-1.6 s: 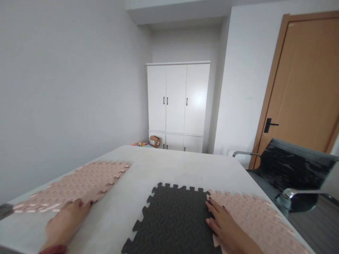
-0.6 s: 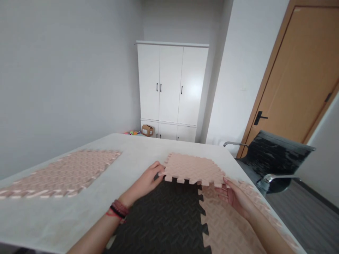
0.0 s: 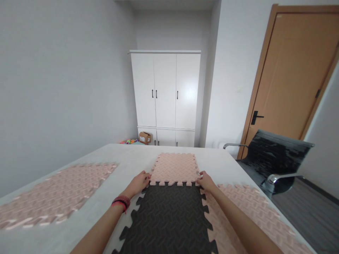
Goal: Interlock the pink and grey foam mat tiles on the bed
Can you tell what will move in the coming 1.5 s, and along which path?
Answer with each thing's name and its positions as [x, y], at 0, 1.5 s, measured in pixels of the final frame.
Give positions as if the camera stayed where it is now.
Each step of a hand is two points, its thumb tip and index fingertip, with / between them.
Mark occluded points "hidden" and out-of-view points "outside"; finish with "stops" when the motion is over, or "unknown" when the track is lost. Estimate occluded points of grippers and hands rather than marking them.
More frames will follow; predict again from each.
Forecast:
left hand: [151, 179]/[150, 181] [166, 188]/[176, 183]
right hand: [198, 181]/[199, 175] [193, 181]/[190, 179]

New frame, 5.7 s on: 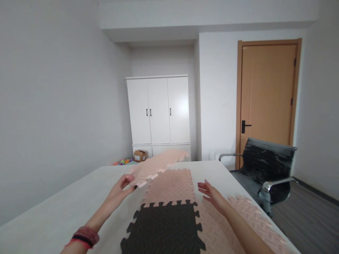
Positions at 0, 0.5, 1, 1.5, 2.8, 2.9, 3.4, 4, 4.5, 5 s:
pink foam mat tile: hidden [208, 172] [214, 180] stops
right hand: [206, 181]/[198, 185] [235, 179]/[237, 180] [238, 184]/[239, 183] [237, 188]/[238, 188] [239, 190]/[241, 191] [240, 190]/[242, 191] [229, 191]/[223, 188] [220, 204]/[211, 198] [232, 201]/[223, 194] [238, 202]/[231, 194]

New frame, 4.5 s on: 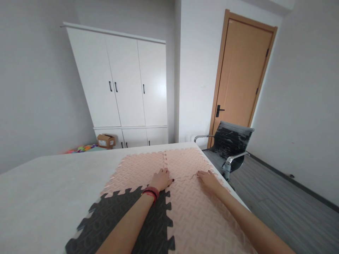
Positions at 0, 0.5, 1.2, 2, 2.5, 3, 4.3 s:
left hand: [173, 181]/[170, 175] [173, 180]/[170, 175] [173, 181]/[170, 174] [167, 170]/[166, 168] [168, 162]/[166, 160] [168, 159]/[166, 157] [167, 159]/[166, 156]
right hand: [202, 180]/[195, 174] [207, 180]/[202, 174] [213, 178]/[210, 171] [208, 181]/[207, 170] stops

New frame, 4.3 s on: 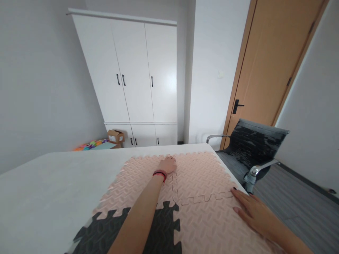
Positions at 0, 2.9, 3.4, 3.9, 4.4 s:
left hand: [176, 166]/[175, 162] outside [171, 243]/[169, 214] outside/[140, 229] outside
right hand: [236, 210]/[231, 191] outside [180, 235]/[178, 209] [210, 228]/[204, 202] [218, 239]/[214, 207]

